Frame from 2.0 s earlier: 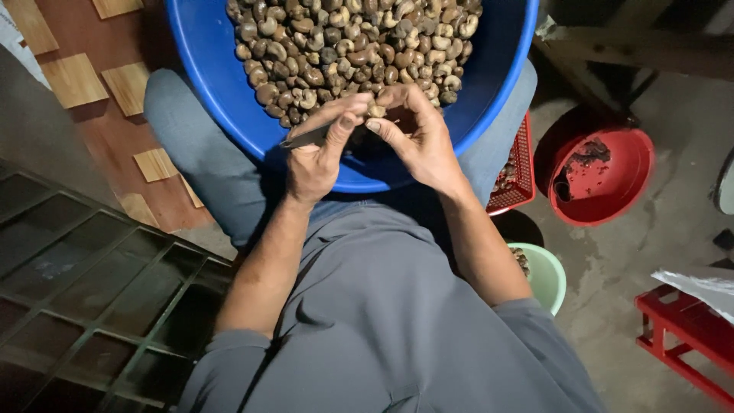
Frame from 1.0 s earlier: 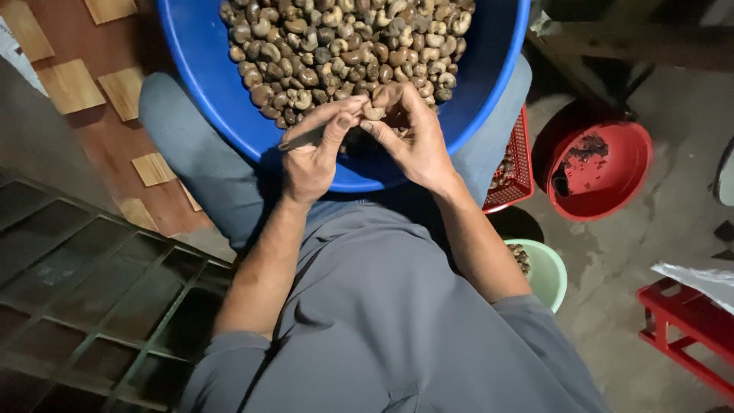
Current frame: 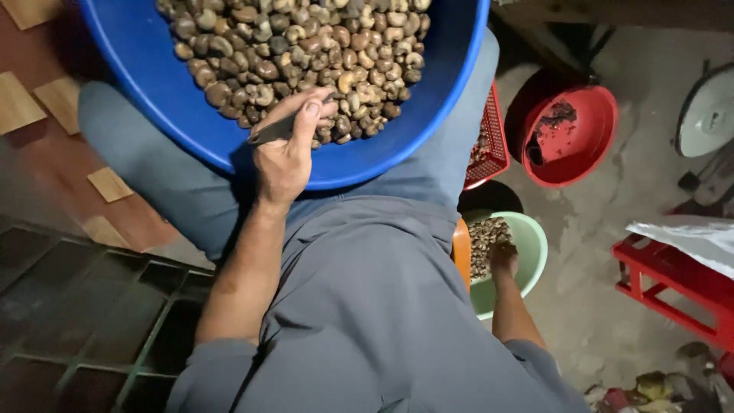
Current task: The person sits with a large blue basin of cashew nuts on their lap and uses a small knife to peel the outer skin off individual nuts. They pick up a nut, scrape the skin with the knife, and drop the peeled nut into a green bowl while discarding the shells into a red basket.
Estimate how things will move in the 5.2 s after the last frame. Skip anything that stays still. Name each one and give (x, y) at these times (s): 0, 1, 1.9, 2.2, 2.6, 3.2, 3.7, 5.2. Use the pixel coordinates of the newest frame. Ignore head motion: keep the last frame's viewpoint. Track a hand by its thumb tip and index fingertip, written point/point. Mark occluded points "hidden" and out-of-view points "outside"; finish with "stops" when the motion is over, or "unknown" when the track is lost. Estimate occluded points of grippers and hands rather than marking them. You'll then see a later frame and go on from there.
small dark knife: (281, 127) (275, 121) (280, 138) (270, 136) (270, 142) (274, 139) (272, 136) (279, 136)
left hand: (313, 106)/(327, 92) (302, 106)/(311, 84) (320, 115)/(332, 94) (307, 107)/(319, 85) (312, 111)/(323, 90) (309, 108)/(324, 94) (307, 108)/(323, 90) (322, 108)/(334, 93)
right hand: (496, 254)/(499, 254) (341, 92)/(346, 67) (344, 108)/(337, 70) (349, 99)/(336, 72) (358, 98)/(342, 74) (348, 104)/(340, 74) (343, 100)/(331, 74) (342, 104)/(334, 74)

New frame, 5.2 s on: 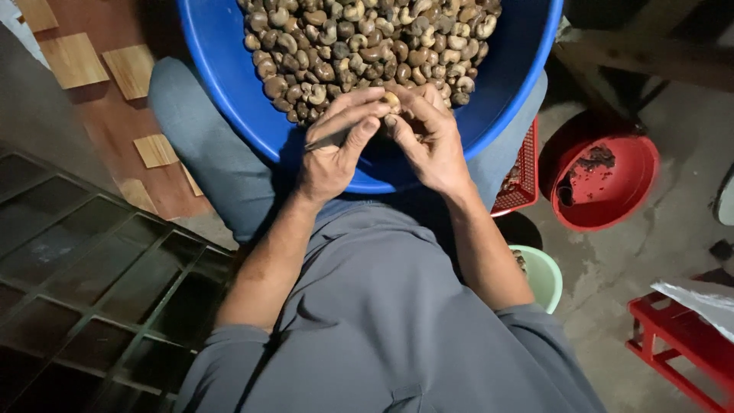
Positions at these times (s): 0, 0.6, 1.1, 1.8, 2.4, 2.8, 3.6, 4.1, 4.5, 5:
left hand: (377, 118)/(389, 105) (371, 118)/(386, 105) (364, 114)/(379, 100) (369, 120)/(379, 108) (365, 112)/(379, 100) (375, 110)/(386, 98) (369, 111)/(377, 93) (360, 109)/(372, 89) (378, 125)/(389, 107) (370, 119)/(387, 102)
right hand: (392, 116)/(389, 86) (401, 112)/(392, 86) (397, 113)/(396, 90) (392, 118)/(390, 98) (536, 194)/(534, 192) (518, 270)/(528, 262) (401, 118)/(408, 100) (406, 116)/(402, 92) (410, 109)/(409, 98) (411, 107)/(411, 100)

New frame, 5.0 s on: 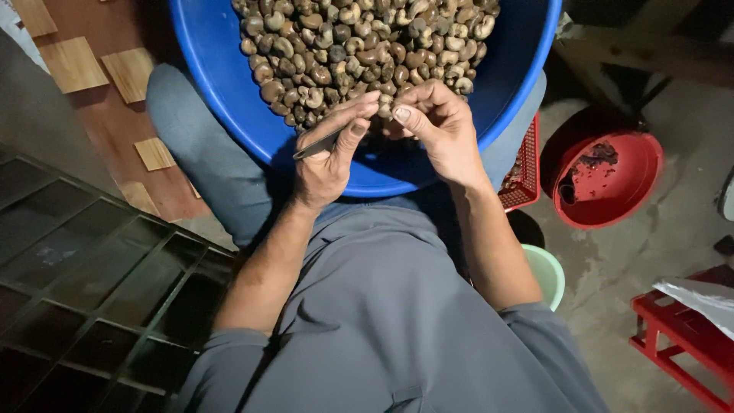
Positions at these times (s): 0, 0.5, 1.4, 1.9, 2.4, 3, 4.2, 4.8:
left hand: (360, 120)/(376, 104) (359, 118)/(374, 102) (360, 125)/(376, 108) (364, 121)/(379, 107) (357, 127)/(376, 104) (363, 127)/(376, 111) (361, 121)/(375, 105) (371, 138)/(383, 119)
right hand: (402, 108)/(402, 101) (401, 102)/(396, 94) (401, 109)/(403, 103) (404, 103)/(392, 87) (404, 105)/(392, 85) (409, 102)/(390, 89) (402, 107)/(380, 91) (405, 108)/(380, 86)

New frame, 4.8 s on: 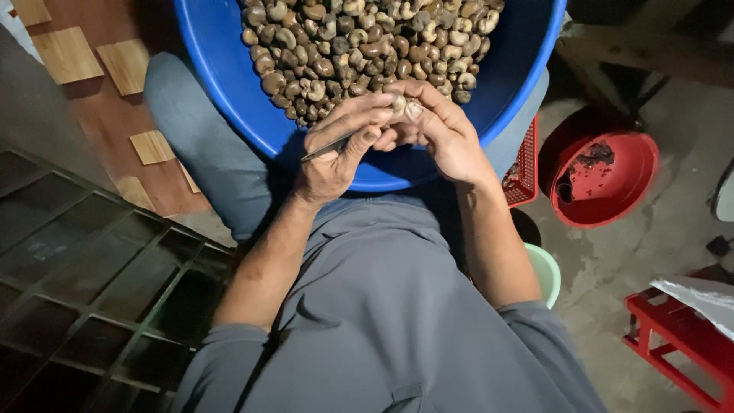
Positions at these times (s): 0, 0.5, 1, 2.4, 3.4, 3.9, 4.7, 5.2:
small dark knife: (331, 146) (331, 145) (328, 144) (331, 126) (318, 125) (332, 148) (323, 148) (330, 151)
cashew nut: hidden hidden hidden hidden (388, 96) (400, 100) (400, 109) (399, 108)
left hand: (377, 134)/(388, 115) (376, 131)/(387, 115) (366, 122)/(384, 100) (364, 111)/(375, 93) (348, 110)/(363, 89) (376, 132)/(387, 115) (368, 129)/(379, 104) (375, 134)/(385, 116)
right hand: (410, 105)/(386, 83) (410, 107)/(391, 79) (408, 112)/(388, 89) (527, 216)/(533, 209) (393, 109)/(395, 84) (410, 113)/(402, 81) (413, 118)/(399, 94) (412, 115)/(396, 93)

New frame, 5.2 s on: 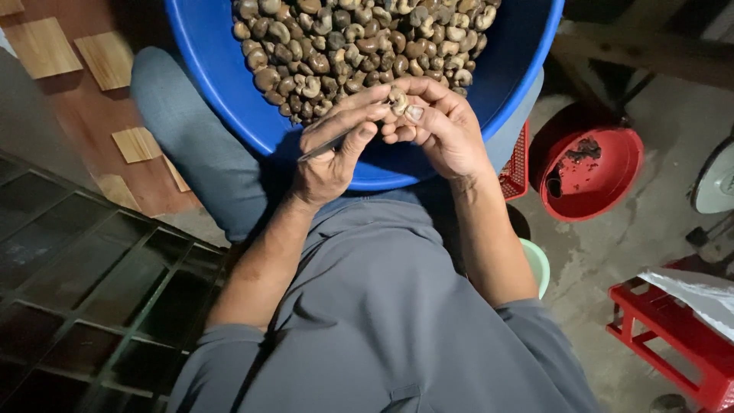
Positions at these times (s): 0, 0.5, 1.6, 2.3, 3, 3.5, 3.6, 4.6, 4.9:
small dark knife: (327, 146) (327, 139) (328, 130) (322, 138) (324, 144) (325, 141) (332, 144) (316, 133) (318, 132)
left hand: (373, 128)/(384, 109) (371, 119)/(382, 104) (368, 112)/(379, 97) (372, 124)/(384, 107) (377, 135)/(389, 117) (373, 125)/(385, 109) (378, 129)/(390, 114) (361, 119)/(375, 105) (363, 118)/(375, 104)
right hand: (411, 109)/(395, 86) (398, 116)/(389, 87) (388, 118)/(389, 88) (406, 116)/(397, 87) (408, 116)/(399, 87) (386, 123)/(393, 89) (386, 121)/(395, 89) (376, 121)/(387, 91) (377, 116)/(388, 92)

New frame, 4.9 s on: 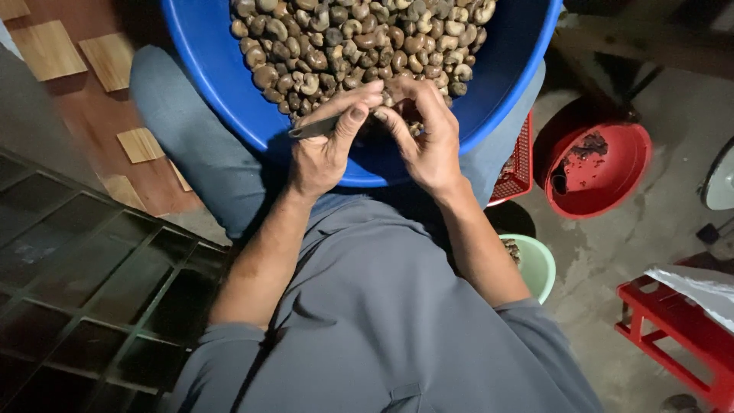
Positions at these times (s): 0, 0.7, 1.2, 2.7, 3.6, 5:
small dark knife: (319, 126) (320, 129) (325, 133) (326, 135) (333, 110) (323, 123)
left hand: (364, 112)/(376, 98) (367, 116)/(377, 99) (370, 116)/(384, 105) (372, 118)/(382, 106) (369, 90)/(386, 82) (366, 105)/(378, 92)
right hand: (378, 111)/(390, 86) (380, 113)/(393, 87) (379, 112)/(389, 87) (383, 118)/(392, 87) (509, 269)/(506, 267) (405, 95)/(401, 65)

